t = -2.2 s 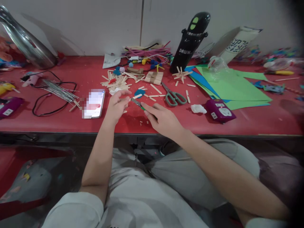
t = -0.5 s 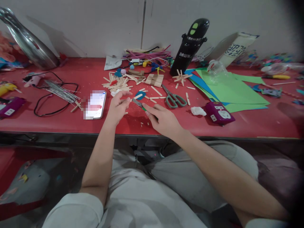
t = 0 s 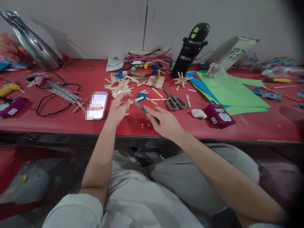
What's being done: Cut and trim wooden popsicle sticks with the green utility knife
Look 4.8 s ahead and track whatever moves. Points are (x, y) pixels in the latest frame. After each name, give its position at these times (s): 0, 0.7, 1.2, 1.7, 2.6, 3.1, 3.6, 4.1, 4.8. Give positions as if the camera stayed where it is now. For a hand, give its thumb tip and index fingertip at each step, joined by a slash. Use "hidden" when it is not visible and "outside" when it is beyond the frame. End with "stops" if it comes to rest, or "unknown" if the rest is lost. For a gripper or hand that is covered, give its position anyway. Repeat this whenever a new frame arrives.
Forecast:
green utility knife: (146, 111) (147, 112) (145, 115) (145, 114) (146, 112) (146, 113) (149, 110) (162, 108) (170, 99)
wooden popsicle stick: (137, 99) (134, 101) (131, 105) (132, 104) (133, 102) (134, 103) (139, 102) (156, 108) (165, 110)
left hand: (131, 101)/(132, 97) (130, 100)/(131, 97) (133, 95)/(132, 103) (132, 95)/(134, 100) (131, 95)/(130, 94) (132, 98)/(132, 94) (138, 99)/(139, 97) (147, 112)/(156, 112) (162, 124)/(176, 127)
right hand: (149, 116)/(143, 107) (149, 114)/(144, 106) (145, 116)/(139, 114) unknown

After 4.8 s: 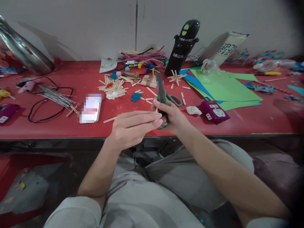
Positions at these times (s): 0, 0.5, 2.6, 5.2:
green utility knife: (162, 99) (162, 99) (138, 118) (136, 117)
wooden popsicle stick: (157, 111) (157, 111) (127, 106) (126, 106)
left hand: (155, 125)/(168, 127) (155, 125)/(167, 130) (124, 101)/(126, 97) (122, 101)/(122, 99)
right hand: (152, 101)/(157, 110) (152, 101)/(156, 109) (137, 121)/(132, 115) (134, 120)/(130, 114)

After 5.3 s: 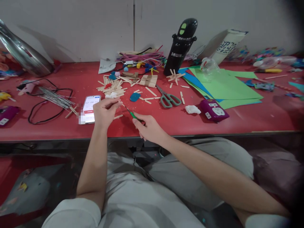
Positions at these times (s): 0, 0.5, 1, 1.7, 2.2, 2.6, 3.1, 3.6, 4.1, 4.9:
green utility knife: (135, 118) (134, 117) (134, 118) (134, 117) (135, 118) (140, 114) (142, 111) (142, 113) stops
left hand: (120, 102)/(120, 99) (120, 102)/(120, 99) (121, 102)/(120, 99) (122, 102)/(121, 99) (121, 102)/(121, 99) (121, 102)/(121, 98) (118, 100)/(117, 95) (119, 99)/(116, 94) (121, 100)/(121, 96) (122, 101)/(122, 100)
right hand: (133, 120)/(129, 113) (132, 120)/(127, 115) (132, 120)/(128, 115) (133, 120)/(128, 113) (133, 122)/(129, 114) (138, 118)/(133, 110) (142, 113)/(136, 108) unknown

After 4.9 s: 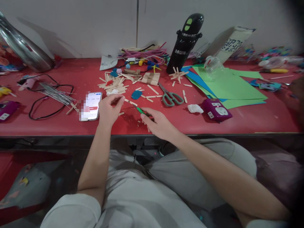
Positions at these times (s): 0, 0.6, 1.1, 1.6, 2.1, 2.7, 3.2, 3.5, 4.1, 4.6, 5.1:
green utility knife: (143, 113) (138, 114) (138, 115) (136, 117) stops
wooden popsicle stick: (130, 102) (127, 102) (127, 104) (127, 104) stops
right hand: (141, 115)/(137, 111) (137, 117)/(133, 113) (136, 115)/(132, 114) (134, 118)/(128, 113) (134, 117)/(128, 115) (134, 119)/(130, 112) (133, 120)/(129, 111) (132, 120)/(128, 112) (133, 120)/(127, 113) (134, 120)/(129, 112) (133, 120)/(127, 115)

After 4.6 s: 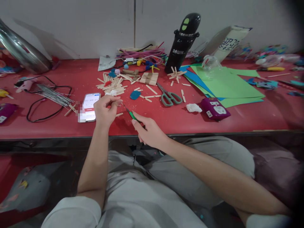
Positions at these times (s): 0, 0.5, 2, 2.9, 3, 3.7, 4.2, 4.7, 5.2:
green utility knife: (133, 118) (133, 117) (138, 113) (134, 118) (134, 118) (132, 123) (132, 124) (131, 126) (133, 127)
right hand: (133, 120)/(128, 113) (132, 120)/(126, 116) (137, 116)/(132, 110) (132, 121)/(130, 111) (133, 122)/(130, 112) (130, 126)/(127, 115) (128, 127)/(123, 119) (127, 127)/(125, 126) (129, 125)/(129, 128)

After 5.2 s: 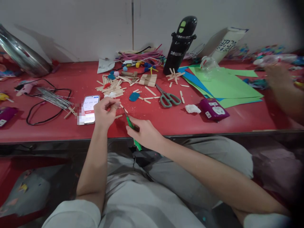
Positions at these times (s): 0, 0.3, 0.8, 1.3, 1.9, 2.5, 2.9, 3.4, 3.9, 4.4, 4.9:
green utility knife: (132, 129) (131, 128) (130, 128) (132, 128) (132, 128) (133, 129) (133, 128) (136, 128) (140, 123) (136, 121) (137, 120)
left hand: (119, 102)/(119, 103) (119, 102)/(119, 103) (119, 102)/(119, 103) (119, 102)/(118, 102) (119, 102)/(119, 102) (119, 102)/(118, 103) (117, 102)/(118, 103) (118, 101)/(119, 101) (115, 97)/(118, 96) (118, 99)/(120, 97) (119, 99)/(121, 96)
right hand: (128, 127)/(128, 130) (126, 128)/(126, 129) (125, 127)/(124, 128) (127, 128)/(124, 127) (127, 128)/(125, 128) (129, 128)/(130, 132) (129, 128)/(126, 129) (131, 129)/(132, 133) (137, 125)/(130, 123) (137, 125)/(131, 115) (139, 124)/(132, 113)

